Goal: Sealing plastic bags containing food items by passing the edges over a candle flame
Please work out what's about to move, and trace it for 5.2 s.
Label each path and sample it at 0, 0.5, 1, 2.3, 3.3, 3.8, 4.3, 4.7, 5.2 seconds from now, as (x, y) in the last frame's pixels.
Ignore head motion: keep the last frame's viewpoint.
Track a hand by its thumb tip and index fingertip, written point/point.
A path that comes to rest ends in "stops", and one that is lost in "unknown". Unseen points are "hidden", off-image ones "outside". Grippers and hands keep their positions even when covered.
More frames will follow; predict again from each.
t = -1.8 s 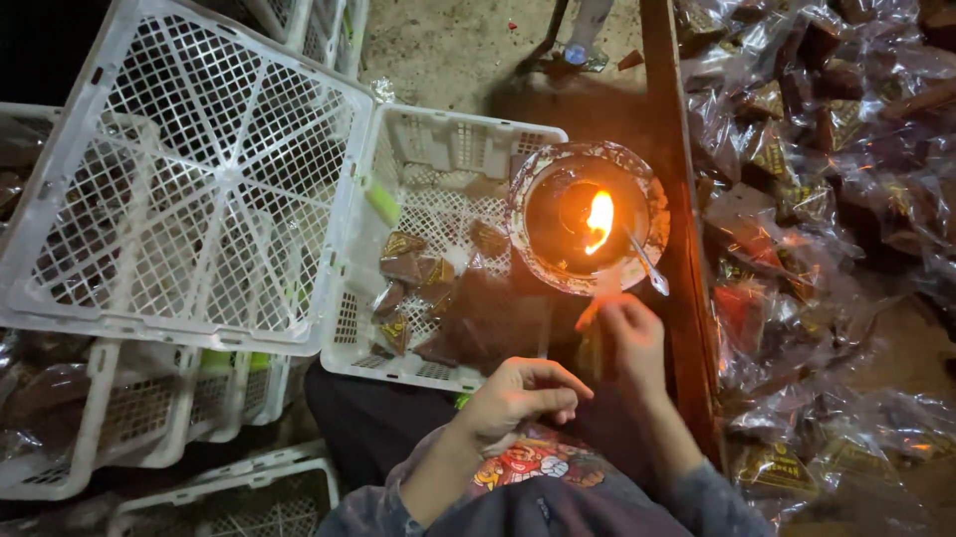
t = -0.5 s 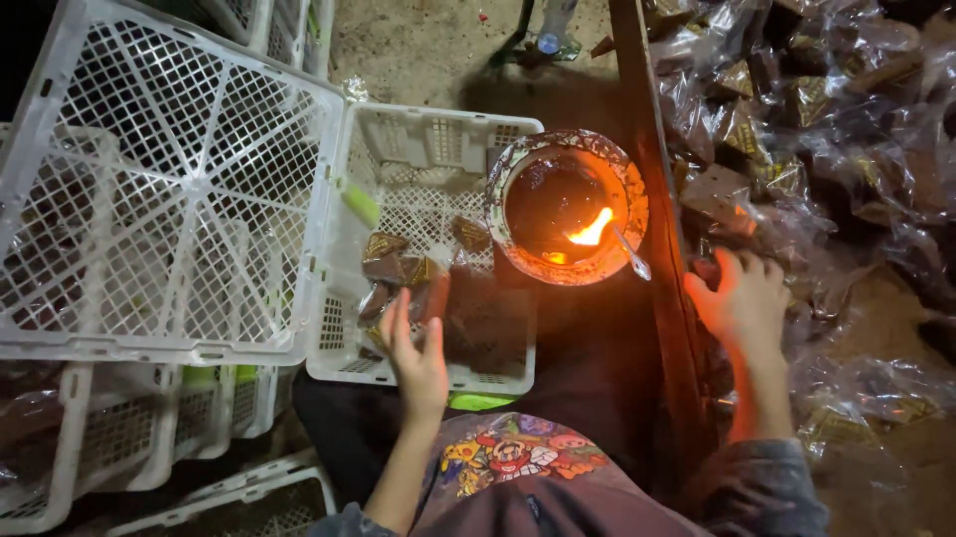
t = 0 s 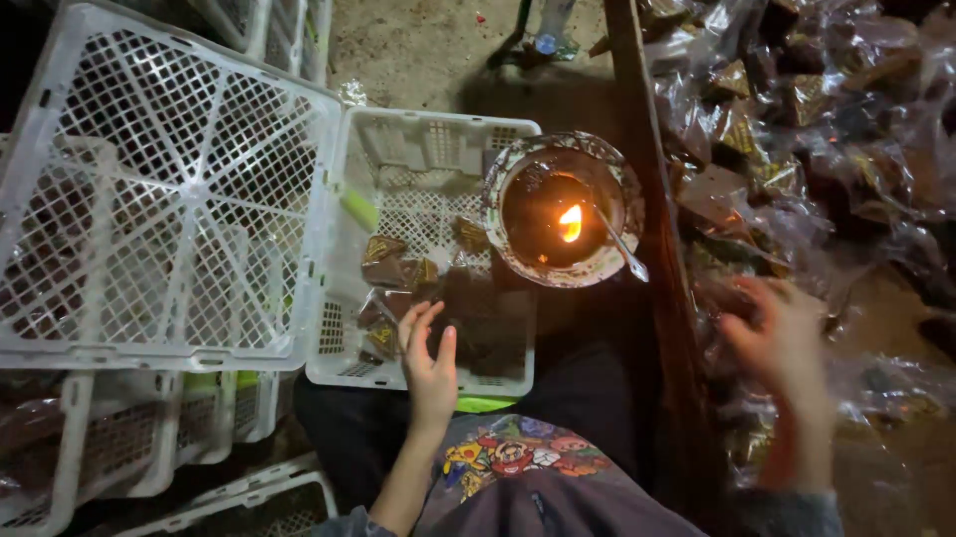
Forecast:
clear bag with brown food and gold label: (735, 306) (685, 304) (538, 334) (548, 340) (578, 344) (568, 307) (536, 315) (452, 308) hidden
clear bag with brown food and gold label: (717, 195) (717, 195) (717, 195) (717, 195) (717, 195) (717, 195) (717, 195) (717, 195) (593, 357)
left hand: (448, 329)/(443, 306) (522, 343)/(515, 308) (460, 319)/(465, 304) (526, 356)/(504, 362) (568, 406)/(580, 350) (556, 349)/(572, 358) (526, 311)/(527, 286) (449, 328)/(419, 301) (556, 365)/(568, 360)
right hand: (733, 321)/(738, 287) (705, 337)/(739, 326) (560, 374)/(578, 330) (582, 349)/(582, 345) (575, 337)/(573, 332) (567, 258)/(563, 262) (541, 319)/(557, 350) (717, 248)/(769, 214) (613, 359)/(609, 345)

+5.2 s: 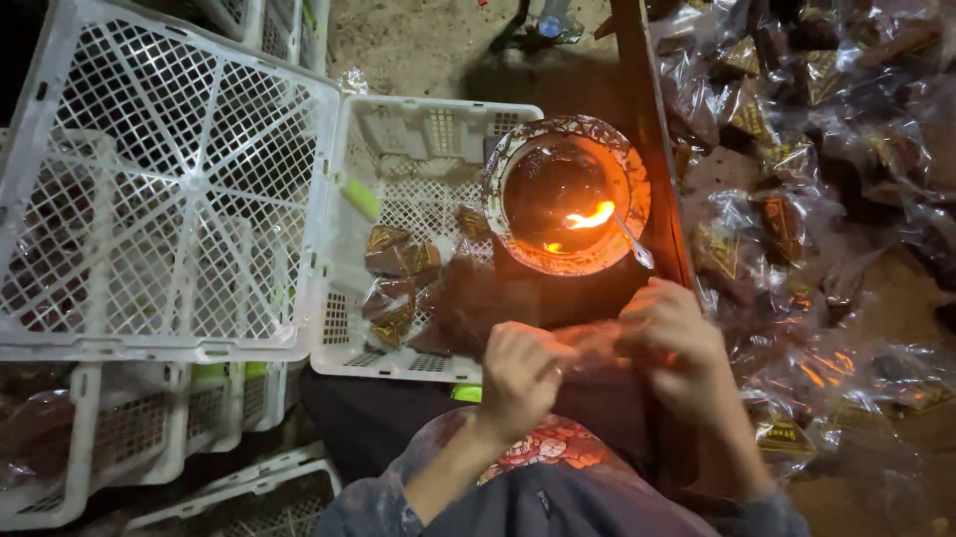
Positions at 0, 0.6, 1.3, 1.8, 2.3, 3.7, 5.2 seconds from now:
clear bag with brown food and gold label: (597, 346) (547, 356) (539, 324) (537, 334) (540, 345) (586, 286) (414, 287)
clear bag with brown food and gold label: (780, 227) (780, 227) (780, 227) (780, 227) (780, 227) (780, 227) (562, 315)
left hand: (560, 355)/(572, 350) (531, 363)/(506, 332) (538, 347)/(521, 326) (505, 332)/(473, 304) (530, 352)/(502, 367) (561, 350)/(576, 348) (569, 340)/(545, 305)
right hand: (618, 348)/(613, 334) (544, 379)/(562, 341) (546, 348)/(563, 346) (571, 355)/(581, 349) (571, 381)/(573, 336) (585, 250)/(583, 253) (564, 342)/(593, 291)

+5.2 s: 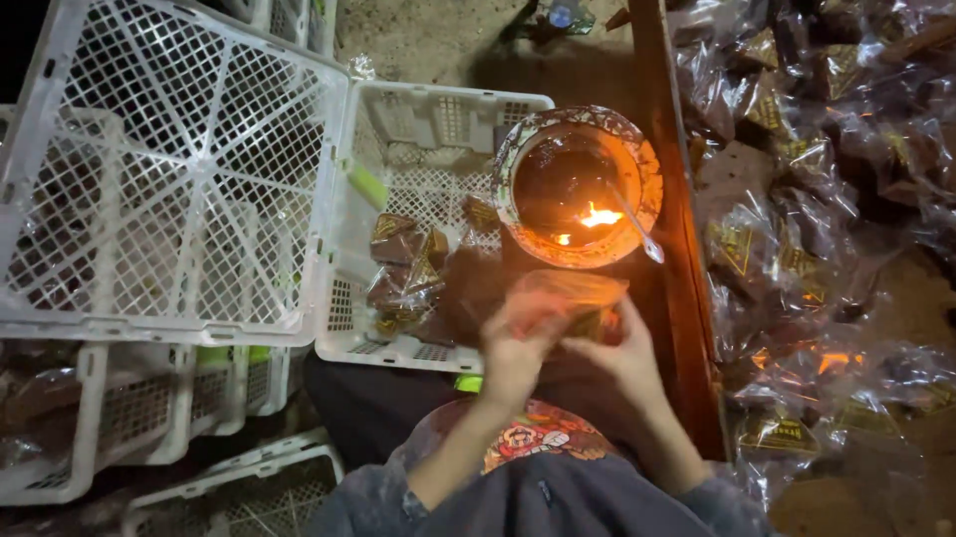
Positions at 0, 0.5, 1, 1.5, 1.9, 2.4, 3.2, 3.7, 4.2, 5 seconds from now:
clear bag with brown food and gold label: (571, 306) (550, 329) (516, 324) (541, 308) (561, 324) (570, 326) (588, 366) (587, 281) (556, 294) (426, 278)
left hand: (575, 331)/(552, 296) (552, 337)/(532, 321) (516, 334)/(496, 309) (528, 330)/(510, 329) (543, 368)/(515, 324) (531, 345)/(519, 355) (593, 396)/(586, 423) (598, 393)/(613, 399) (543, 306)/(539, 281) (445, 323)/(443, 302)
right hand: (570, 334)/(601, 284) (578, 339)/(530, 331) (551, 349)/(558, 318) (589, 310)/(582, 304) (588, 340)/(604, 333) (605, 322)/(632, 320) (577, 364)/(573, 356) (590, 242)/(587, 253) (577, 294)/(594, 315) (763, 250)/(774, 241)

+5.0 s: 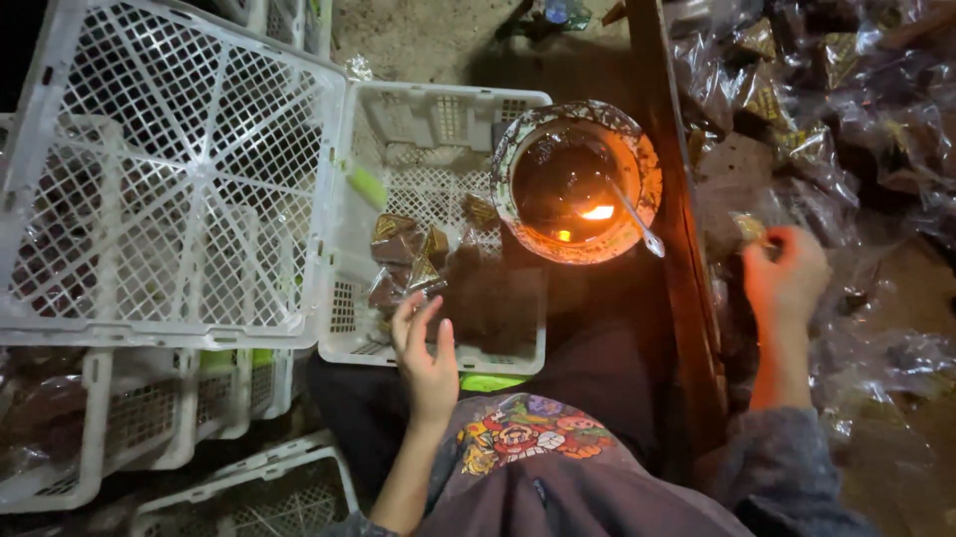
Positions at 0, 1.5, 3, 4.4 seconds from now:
clear bag with brown food and gold label: (747, 231) (500, 326) (507, 343) (573, 387)
left hand: (444, 320)/(442, 300) (448, 360)/(445, 322) (493, 302)/(483, 334) (550, 436)/(557, 399)
right hand: (762, 241)/(773, 232) (538, 376)/(547, 374) (523, 379)/(510, 354) (594, 329)/(611, 300)

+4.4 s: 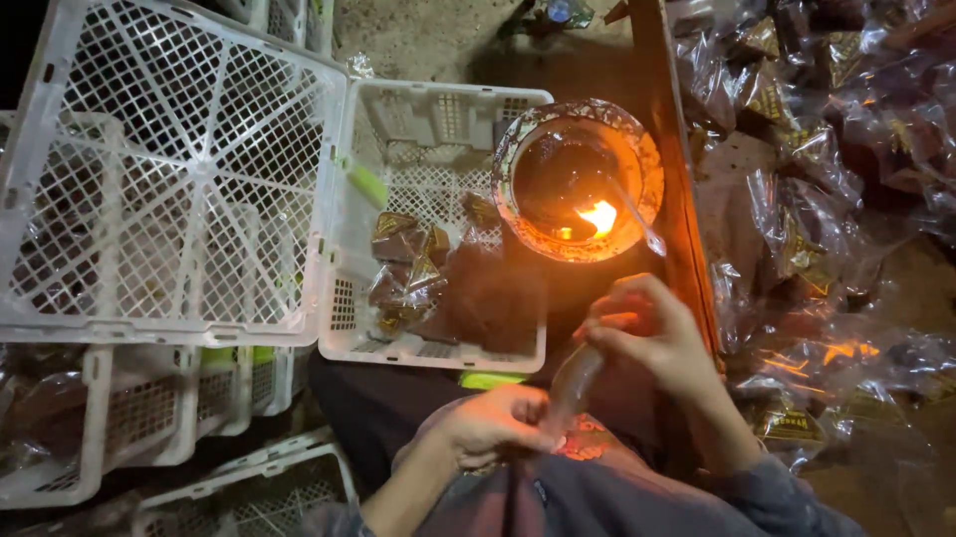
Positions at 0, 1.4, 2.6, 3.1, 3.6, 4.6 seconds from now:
clear bag with brown food and gold label: (571, 388) (555, 291) hidden hidden hidden hidden
clear bag with brown food and gold label: (799, 254) (799, 254) (536, 306) (524, 308) (529, 374) (499, 314)
left hand: (548, 436)/(555, 399) (541, 292)/(536, 274) (549, 334)/(534, 335) (500, 323)/(486, 319) (540, 347)/(522, 359) (536, 330)/(512, 336)
right hand: (591, 330)/(609, 301) (580, 288)/(586, 301) (558, 369)/(561, 331) (561, 334)/(569, 291) (527, 384)/(535, 386) (525, 360)/(535, 321)

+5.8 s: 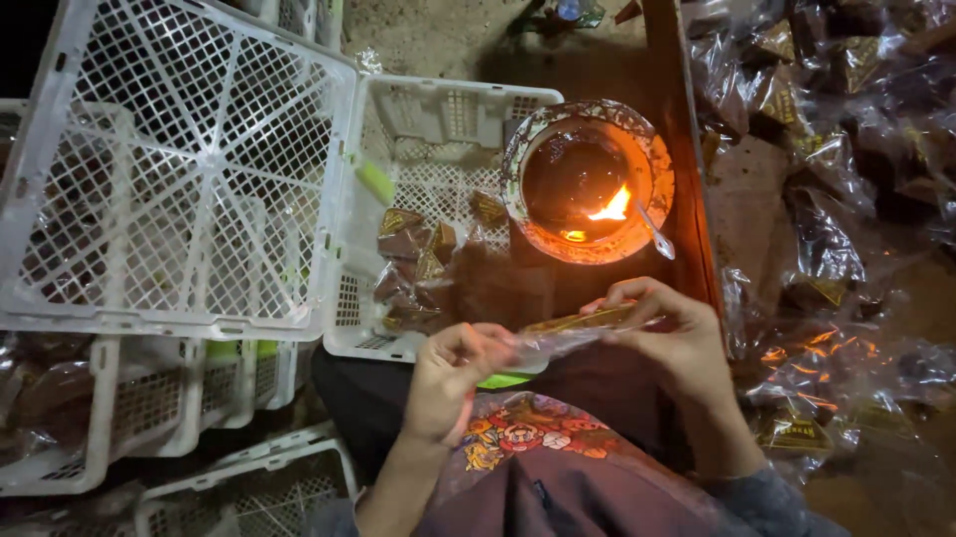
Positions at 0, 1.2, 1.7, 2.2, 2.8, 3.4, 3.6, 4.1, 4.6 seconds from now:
clear bag with brown food and gold label: (571, 330) (588, 281) (570, 319) (426, 298) hidden hidden hidden hidden hidden
clear bag with brown food and gold label: (823, 236) (823, 236) (823, 236) (827, 230) (544, 339) (514, 329) (556, 318) (555, 313) (595, 335)
left hand: (508, 351)/(482, 369) (576, 358)/(586, 346) (552, 310)/(552, 288) (418, 325)/(388, 302) (559, 360)/(538, 316) (503, 301)/(482, 320) (522, 336)/(486, 283) (532, 326)/(513, 330) (541, 377)/(531, 361)
right hand: (592, 338)/(617, 333) (592, 236)/(596, 249) (572, 290)/(573, 298) (806, 250)/(849, 227) (634, 325)/(633, 301) (544, 364)/(557, 338) (577, 346)/(597, 305) (591, 312)/(600, 326) (612, 321)/(652, 290)

